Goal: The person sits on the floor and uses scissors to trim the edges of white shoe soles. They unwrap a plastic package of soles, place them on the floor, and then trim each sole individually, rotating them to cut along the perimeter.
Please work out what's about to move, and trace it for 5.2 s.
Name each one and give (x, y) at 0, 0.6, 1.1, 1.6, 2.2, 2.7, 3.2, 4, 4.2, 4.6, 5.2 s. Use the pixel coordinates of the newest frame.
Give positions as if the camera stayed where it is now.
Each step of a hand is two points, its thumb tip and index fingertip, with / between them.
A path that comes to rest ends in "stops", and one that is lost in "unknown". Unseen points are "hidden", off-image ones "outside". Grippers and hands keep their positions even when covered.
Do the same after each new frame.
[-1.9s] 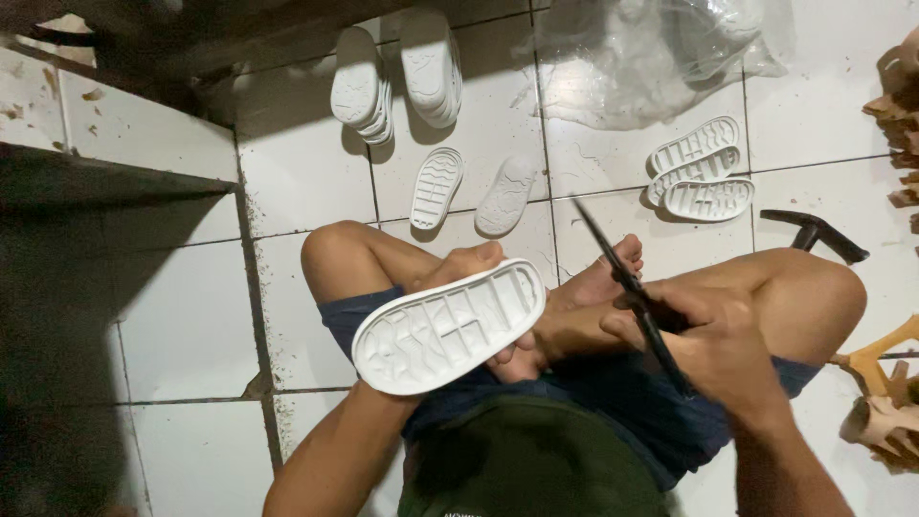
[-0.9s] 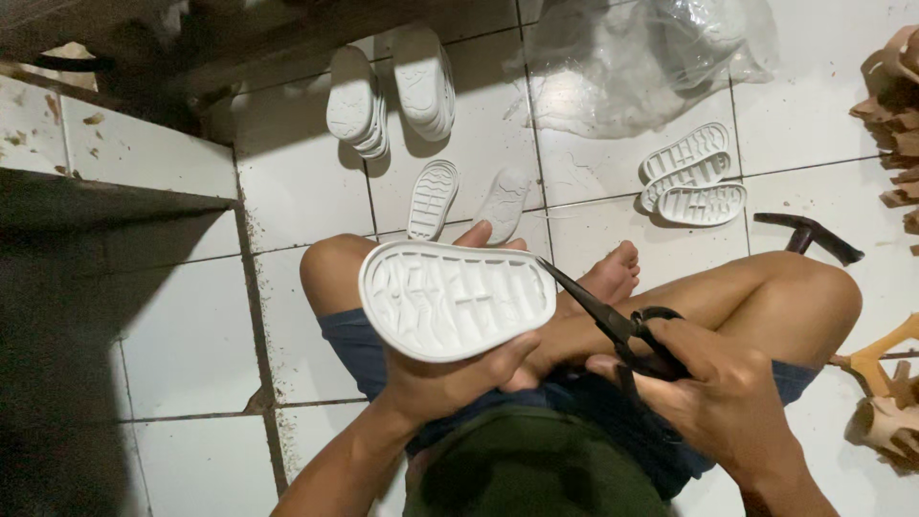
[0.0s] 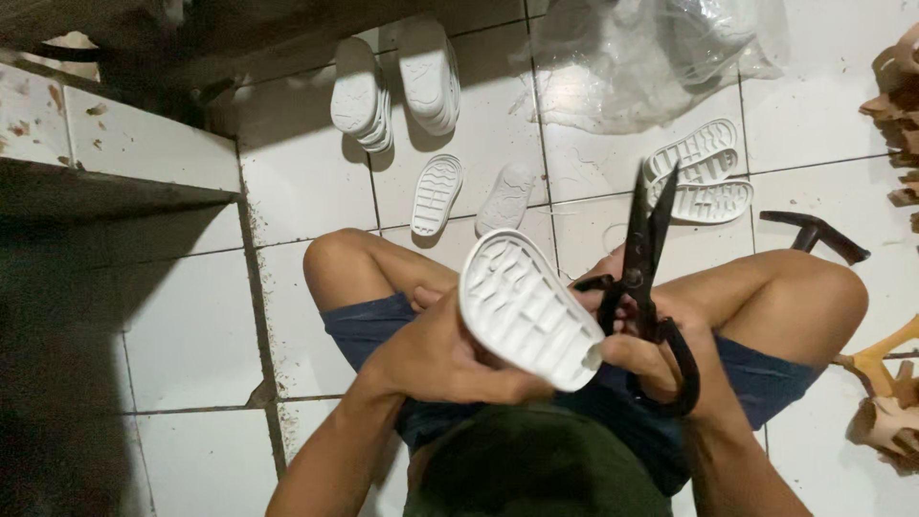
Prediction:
black scissors: (636, 280) (612, 312) (605, 303) (619, 307) (626, 284) (616, 318) (614, 311) (593, 312) (598, 301) (652, 288) (623, 284)
white shoe sole: (528, 310) (543, 293) (550, 324) (516, 364) (506, 333) (440, 272) (472, 298) (473, 281) (507, 291) (590, 263) (722, 205)
left hand: (535, 402)/(574, 296) (497, 280)/(505, 203) (514, 308)/(519, 233) (510, 300)/(538, 310) (554, 267)/(579, 313) (502, 311)/(467, 207) (526, 347)/(506, 239) (477, 272)/(511, 255) (510, 276)/(536, 261) (479, 230)/(464, 198) (498, 228)/(488, 186)
right hand: (602, 333)/(592, 305) (622, 358)/(646, 310) (622, 344)/(642, 310) (644, 336)/(663, 313) (590, 339)/(585, 326) (603, 373)/(625, 319) (638, 356)/(648, 322) (585, 345)/(598, 320) (564, 350)/(562, 333) (616, 299)/(609, 298) (600, 296)/(589, 300)

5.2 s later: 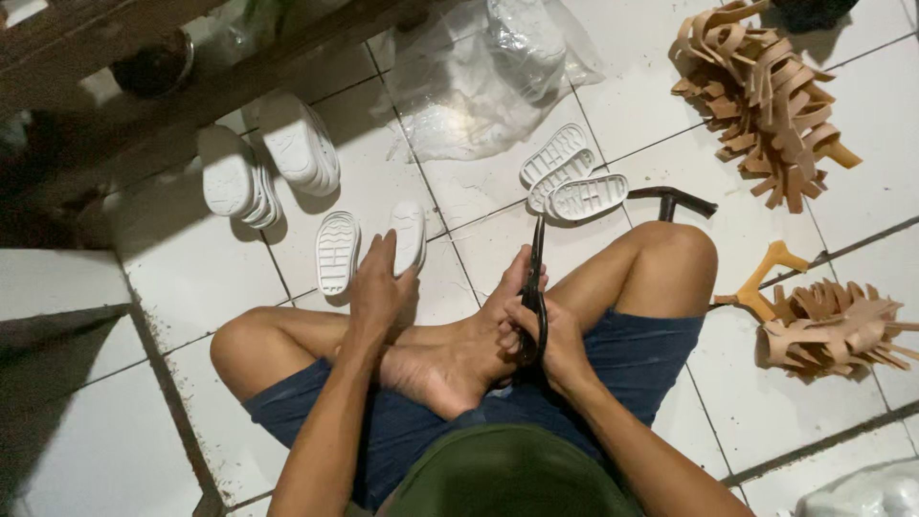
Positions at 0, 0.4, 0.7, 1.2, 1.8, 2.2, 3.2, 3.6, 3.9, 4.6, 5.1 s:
black scissors: (533, 287) (506, 286) (502, 299) (497, 312) (521, 322) (512, 333) (504, 314) (508, 301) (514, 262) (516, 329) (515, 326)
white shoe sole: (406, 237) (429, 304) (440, 323) (424, 348) (370, 311) (376, 324) (383, 389) (383, 379) (424, 350) (319, 357) (350, 330)
left hand: (409, 267)/(387, 230) (407, 276)/(406, 248) (408, 294)/(429, 256) (399, 299)/(454, 305) (344, 294)/(348, 249) (350, 314)/(360, 256) (382, 313)/(443, 330) (431, 288)/(480, 339) (482, 386)/(444, 287) (421, 375)/(376, 290) (411, 383)/(412, 293)
right hand: (515, 304)/(508, 311) (489, 310)/(485, 305) (489, 341)/(485, 337) (514, 340)/(522, 303) (517, 360)/(527, 341) (508, 374)/(527, 349) (521, 342)/(549, 324) (500, 345)/(499, 330) (499, 306)/(488, 315) (517, 380)/(538, 335) (534, 357)/(552, 329)

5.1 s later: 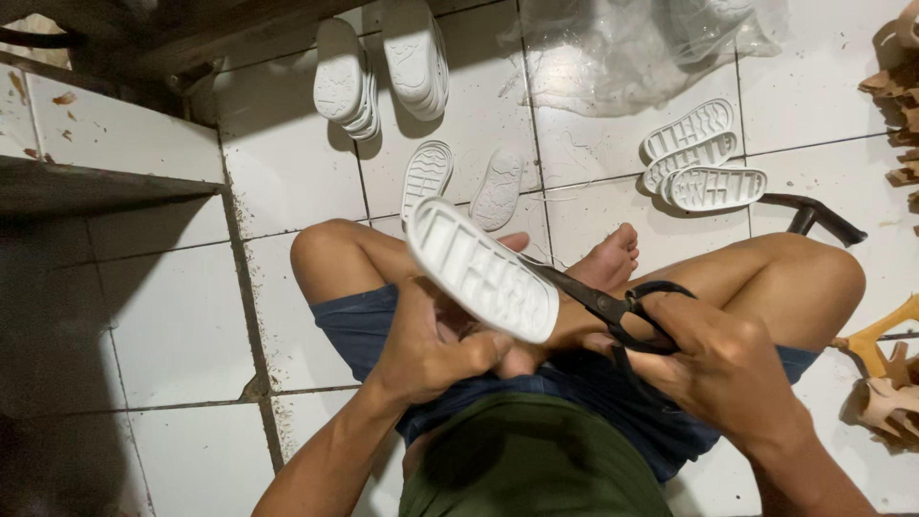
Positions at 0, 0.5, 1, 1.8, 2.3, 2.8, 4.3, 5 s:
black scissors: (606, 307) (586, 293) (587, 289) (602, 290) (603, 290) (630, 254) (605, 310) (596, 314)
white shoe sole: (482, 270) (506, 276) (519, 289) (511, 354) (494, 369) (518, 334) (455, 299) (458, 276)
left hand: (499, 337)/(515, 245) (490, 315)/(491, 210) (484, 288)/(477, 213) (463, 285)/(510, 251) (467, 264)/(516, 287) (561, 332)/(575, 294) (519, 327)/(487, 258) (508, 328)/(491, 260)
right hand: (617, 345)/(648, 322) (595, 324)/(615, 297) (602, 314)/(621, 302) (632, 315)/(647, 299) (630, 316)/(641, 292) (595, 300)/(581, 297) (619, 351)/(630, 317) (596, 352)/(629, 336)

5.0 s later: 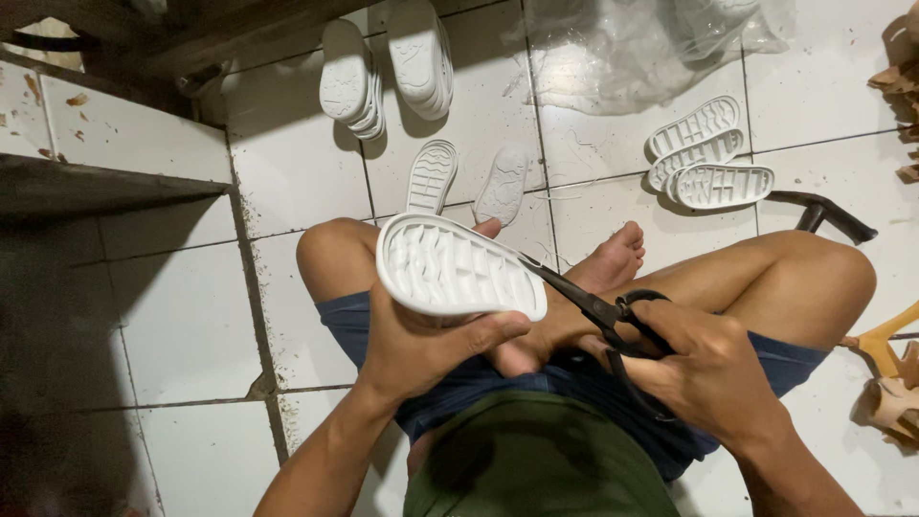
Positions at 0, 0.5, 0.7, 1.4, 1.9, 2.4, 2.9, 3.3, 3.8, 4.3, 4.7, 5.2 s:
black scissors: (600, 312) (597, 309) (589, 309) (602, 292) (692, 261) (591, 281) (601, 254) (596, 301) (586, 284) (599, 293) (604, 299) (634, 243)
white shoe sole: (459, 269) (459, 257) (502, 284) (524, 287) (698, 203) (725, 189) stops
white shoe sole: (432, 178) (432, 178) (432, 178) (432, 178) (432, 178) (448, 208) (533, 258) (501, 244) (536, 294) (511, 353) (491, 366) (521, 314)
left hand: (512, 324)/(494, 256) (510, 317)/(492, 238) (524, 345)/(520, 265) (538, 286)/(547, 261) (467, 203)/(441, 166) (424, 191)/(413, 170) (479, 228)/(486, 181) (440, 218)/(453, 165) (498, 270)/(497, 214) (472, 265)/(520, 273) (483, 255)/(525, 295) (556, 351)/(550, 276)
right hand: (600, 349)/(633, 333) (600, 348)/(633, 337) (595, 340)/(620, 325) (565, 330)/(561, 318) (662, 264)/(643, 265) (583, 299)/(579, 313) (580, 286)/(571, 289) (580, 348)/(608, 316) (598, 323)/(616, 292) (615, 323)/(643, 310) (621, 338)/(641, 304) (598, 288)/(589, 287)

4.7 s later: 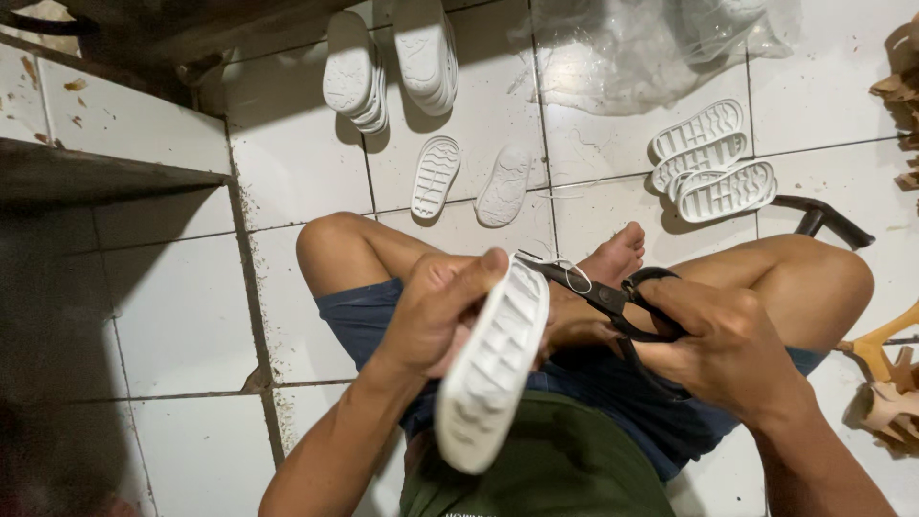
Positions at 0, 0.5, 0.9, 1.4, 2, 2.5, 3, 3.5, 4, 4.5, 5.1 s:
black scissors: (606, 299) (639, 244) (607, 309) (614, 311) (586, 299) (613, 298) (612, 298) (608, 295) (617, 296) (625, 297) (608, 300)
white shoe sole: (494, 363) (524, 312) (431, 270) (458, 283) (492, 334) (540, 285) (548, 298) (546, 324) (516, 356) (446, 319) (458, 261)
left hand: (488, 251)/(529, 293) (559, 350)/(553, 275) (512, 300)/(474, 220) (529, 335)/(493, 244) (494, 417)/(542, 321) (494, 276)/(513, 191) (514, 297)/(514, 210) (510, 307)/(520, 230) (508, 290)/(542, 298) (506, 240)/(553, 315) (507, 300)/(499, 213)
right hand: (623, 338)/(643, 304) (601, 288)/(592, 287) (591, 364)/(618, 313) (601, 367)/(636, 328) (605, 333)/(607, 301) (600, 346)/(601, 326) (619, 339)/(645, 304) (618, 333)/(647, 312) (639, 329)/(661, 301) (609, 340)/(626, 308) (592, 340)/(595, 321)

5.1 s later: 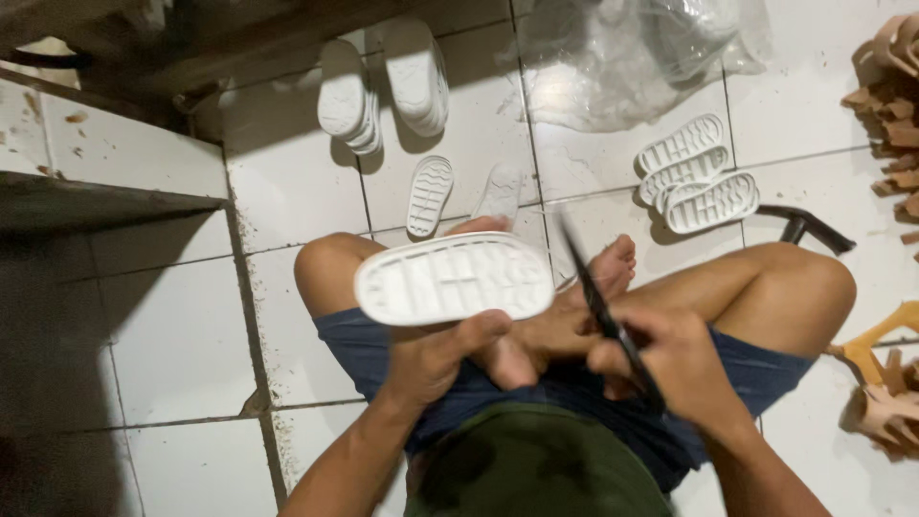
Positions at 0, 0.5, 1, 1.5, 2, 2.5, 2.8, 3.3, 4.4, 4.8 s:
black scissors: (602, 312) (599, 316) (580, 316) (616, 268) (594, 293) (663, 298) (706, 293) (625, 282) (584, 301) (597, 316)
white shoe sole: (454, 279) (460, 300) (492, 315) (519, 314) (491, 299) (579, 306) (726, 202) stops
white shoe sole: (498, 195) (498, 195) (498, 195) (498, 195) (498, 195) (498, 195) (498, 195) (507, 195) (527, 330) (504, 280)
left hand: (503, 316)/(493, 231) (520, 353)/(484, 243) (508, 381)/(526, 293) (460, 274)/(529, 278) (446, 261)/(523, 281) (514, 251)/(538, 275) (512, 238)/(497, 192) (509, 232)/(501, 197) (486, 257)/(540, 288) (465, 249)/(466, 203)
right hand: (588, 351)/(590, 332) (592, 369)/(630, 329) (602, 347)/(616, 327) (574, 318)/(571, 306) (610, 325)/(626, 284) (631, 324)/(622, 323) (683, 296)/(663, 290) (602, 292)/(595, 287) (584, 337)/(611, 306) (582, 354)/(597, 341)

